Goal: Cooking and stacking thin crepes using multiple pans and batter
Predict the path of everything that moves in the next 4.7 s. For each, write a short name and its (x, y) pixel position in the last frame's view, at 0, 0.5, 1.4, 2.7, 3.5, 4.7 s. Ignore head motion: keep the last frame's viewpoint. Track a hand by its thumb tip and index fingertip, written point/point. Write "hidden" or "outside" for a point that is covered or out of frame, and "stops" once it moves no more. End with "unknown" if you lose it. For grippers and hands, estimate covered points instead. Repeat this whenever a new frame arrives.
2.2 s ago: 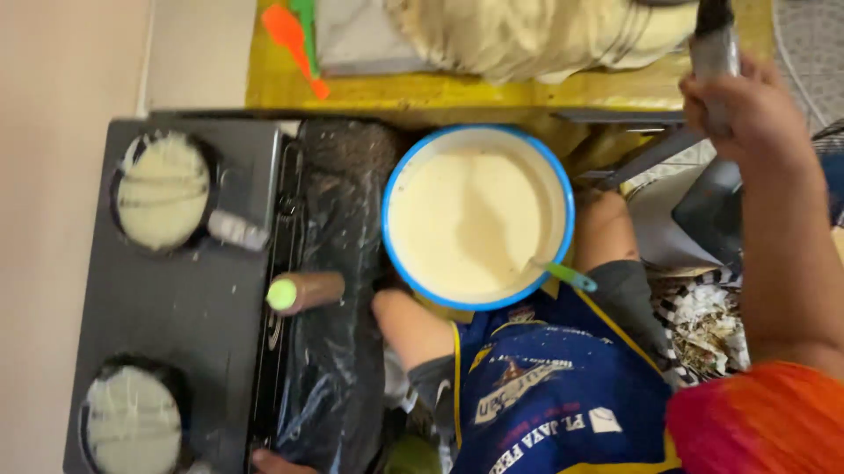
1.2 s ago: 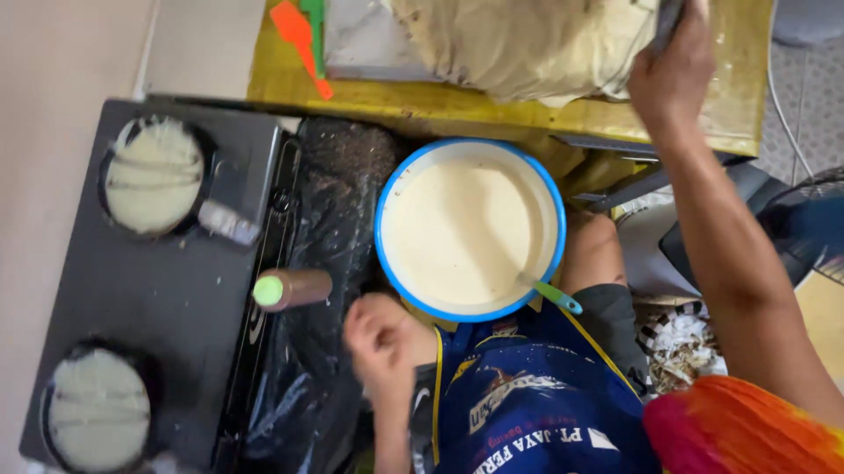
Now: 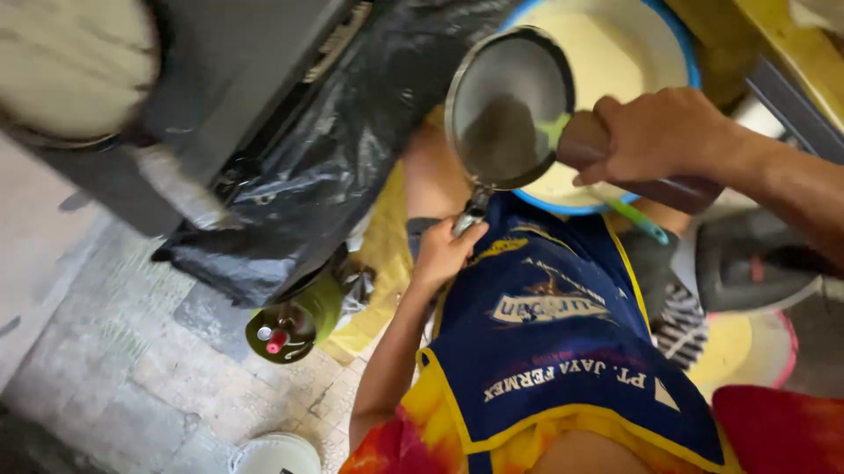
black frying pan with foil-wrapped handle: (509, 109) (598, 128) (286, 106) (586, 61) (546, 37) (650, 94)
chocolate sauce squeeze bottle with green cap: (633, 161) (710, 153) (398, 12) stops
ladle with green handle: (615, 204) (615, 204) hidden (678, 113) (712, 99) (739, 115)
left hand: (483, 226)/(470, 240) (540, 225)/(528, 237) (407, 255)/(402, 263) (517, 139)/(496, 164) (526, 175)/(523, 193) (558, 204)/(542, 210)
right hand: (575, 183)/(610, 125) (652, 156)/(720, 115) (423, 86)/(450, 18) (726, 162)/(738, 132) (794, 159)/(767, 136) (779, 205)/(796, 162)

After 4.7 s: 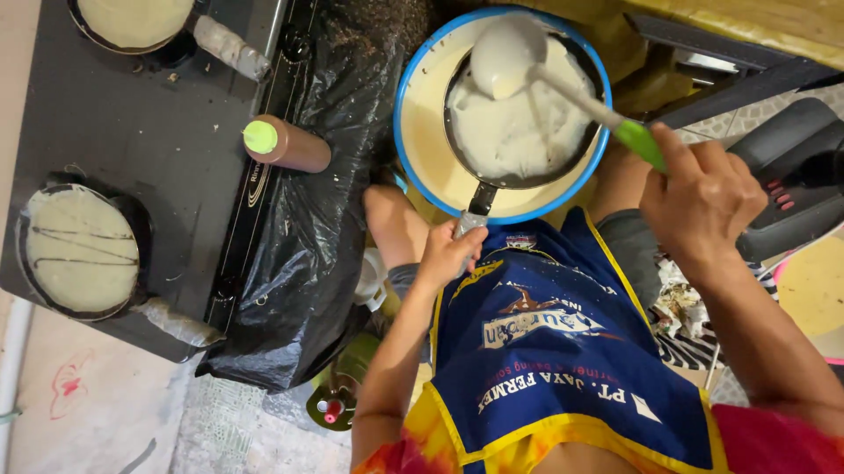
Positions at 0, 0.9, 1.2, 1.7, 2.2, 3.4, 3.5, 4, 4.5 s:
black frying pan with foil-wrapped handle: (522, 108) (519, 106) (460, 113) (491, 120) (450, 98) outside outside outside outside
black frying pan with foil-wrapped handle: (132, 13) (132, 13) (132, 13) (132, 13) hidden outside outside outside outside
ladle with green handle: (587, 105) (570, 90) (614, 98) (567, 181) (570, 186) (580, 193) stops
left hand: (484, 230)/(477, 238) (483, 230)/(482, 236) (441, 222)/(418, 239) (428, 223)/(411, 206) (447, 212)/(435, 229) (239, 40)/(240, 34) (215, 61)/(248, 51) (450, 161)/(478, 168) (484, 150)/(488, 146)
right hand: (671, 166)/(659, 124) (645, 145)/(634, 104) (668, 153)/(676, 116) (596, 201)/(591, 196) (547, 203)/(555, 169) (731, 58)/(673, 23) (807, 72)/(750, 33) outside outside

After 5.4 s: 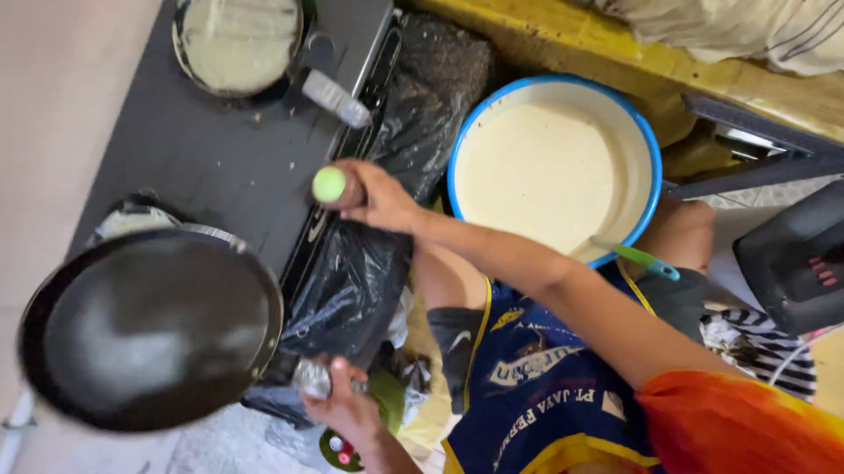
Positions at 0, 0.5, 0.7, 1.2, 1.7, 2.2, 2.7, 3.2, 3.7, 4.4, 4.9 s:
black frying pan with foil-wrapped handle: (152, 329) (531, 192) (592, 201) (573, 182) (290, 206) (435, 154) (566, 141) (544, 150) (527, 161) (509, 142) (501, 149)
chocolate sauce squeeze bottle with green cap: (342, 187) (639, 215) (656, 193) (684, 249) (416, 158) (389, 165) (364, 172) stops
ladle with green handle: (620, 250) (620, 250) (620, 250) (620, 250) (620, 250) (620, 250) (620, 250) (620, 240) (695, 178) (622, 162) (601, 161)
left hand: (336, 361)/(323, 362) (507, 292)/(497, 308) (549, 292)/(543, 301) (539, 281)/(531, 295) (401, 317)/(397, 313) (466, 299)/(459, 301) (532, 275)/(525, 282) (520, 264)/(506, 279) (493, 262)/(472, 271) (484, 216)/(485, 236) (504, 257)/(518, 263)
right hand: (341, 216)/(336, 165) (591, 233)/(631, 189) (632, 215)/(668, 174) (639, 263)/(668, 226) (391, 199)/(396, 141) (556, 129)/(569, 140) (735, 366)/(736, 330) (637, 245)/(642, 243) (772, 205)/(763, 199) (695, 202)/(677, 174) (681, 186)/(658, 173)

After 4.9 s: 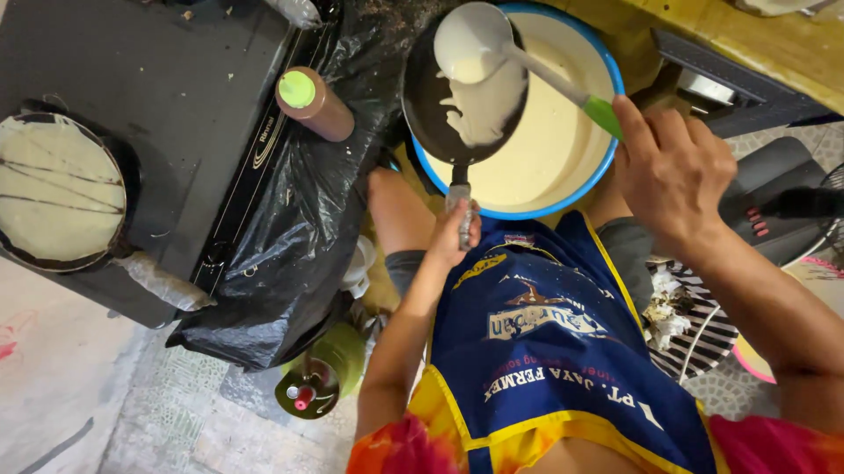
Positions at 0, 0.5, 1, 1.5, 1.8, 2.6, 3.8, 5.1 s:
black frying pan with foil-wrapped handle: (464, 86) (515, 94) (535, 120) (550, 80) (568, 82) (546, 97) (516, 99) (379, 31)
ladle with green handle: (561, 87) (568, 113) (603, 120) (626, 72) (623, 56) (669, 49) (601, 160) (572, 198)
left hand: (463, 202)/(477, 210) (474, 167)/(476, 189) (487, 209)/(475, 209) (533, 212)/(521, 218) (538, 219)/(530, 222) (489, 208)/(472, 222) (436, 185)/(423, 164) (334, 194)/(344, 201)
right hand: (636, 116)/(615, 100) (624, 165)/(627, 126) (643, 167)/(655, 137) (696, 139)/(685, 95) (696, 111)/(680, 79) (725, 131)/(725, 85) (627, 181)/(637, 173) (105, 276)/(131, 278)

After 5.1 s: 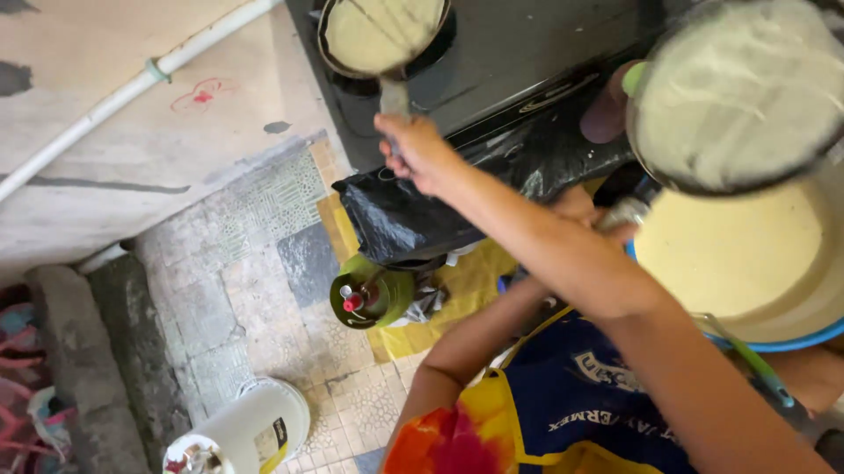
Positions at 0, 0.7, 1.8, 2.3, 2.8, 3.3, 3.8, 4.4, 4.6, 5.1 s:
black frying pan with foil-wrapped handle: (741, 95) (375, 20) (365, 24) stops
black frying pan with foil-wrapped handle: (382, 24) outside outside outside (520, 75) (614, 152) (772, 263) (603, 101) (534, 88) (778, 182)
chocolate sauce squeeze bottle with green cap: (612, 103) (612, 103) (612, 103) (612, 103) (612, 103) (755, 209) outside (780, 160) (658, 107) (642, 93)
left hand: (583, 191)/(575, 201) (383, 124)/(393, 133) unknown
right hand: (374, 116)/(381, 130) outside/(797, 255) outside outside (614, 161)/(659, 139) (719, 219)/(777, 178) (809, 335)/outside (746, 164)/(814, 137) (625, 124)/(688, 86) outside

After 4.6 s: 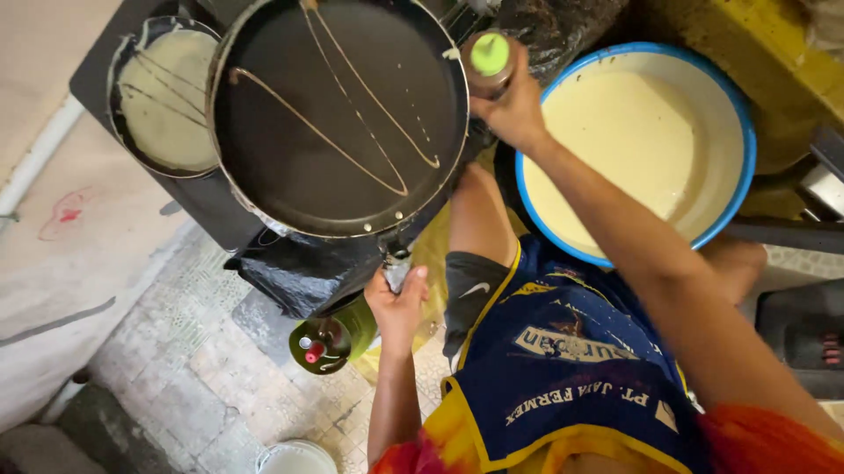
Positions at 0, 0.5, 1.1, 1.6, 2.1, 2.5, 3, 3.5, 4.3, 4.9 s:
black frying pan with foil-wrapped handle: (339, 108) (580, 113) (658, 149) (611, 138) (602, 132) (608, 133) (626, 128) (602, 101) (664, 157) (679, 152)
chocolate sauce squeeze bottle with green cap: (488, 68) (467, 60) stops
ladle with green handle: (659, 262) (659, 262) (659, 262) (659, 262) (653, 251) (761, 210) (742, 205) (773, 143) (742, 172) (784, 182)
left hand: (423, 267)/(415, 279) (523, 265)/(511, 273) (569, 267)/(557, 273) (545, 258)/(535, 265) (539, 234)/(515, 241) (530, 221)/(494, 229) (549, 194)/(529, 210) (539, 184)/(530, 205) (603, 209)/(580, 225) (585, 245)/(568, 249)
right hand: (465, 96)/(504, 39) (790, 138)/(784, 154) (721, 375)/(715, 383) (736, 350)/(752, 355) (661, 264)/(684, 251) (785, 243)/(780, 247) (786, 268)/(793, 230) (798, 215)/(806, 172) (761, 245)/(773, 210) (783, 261)/(807, 225)

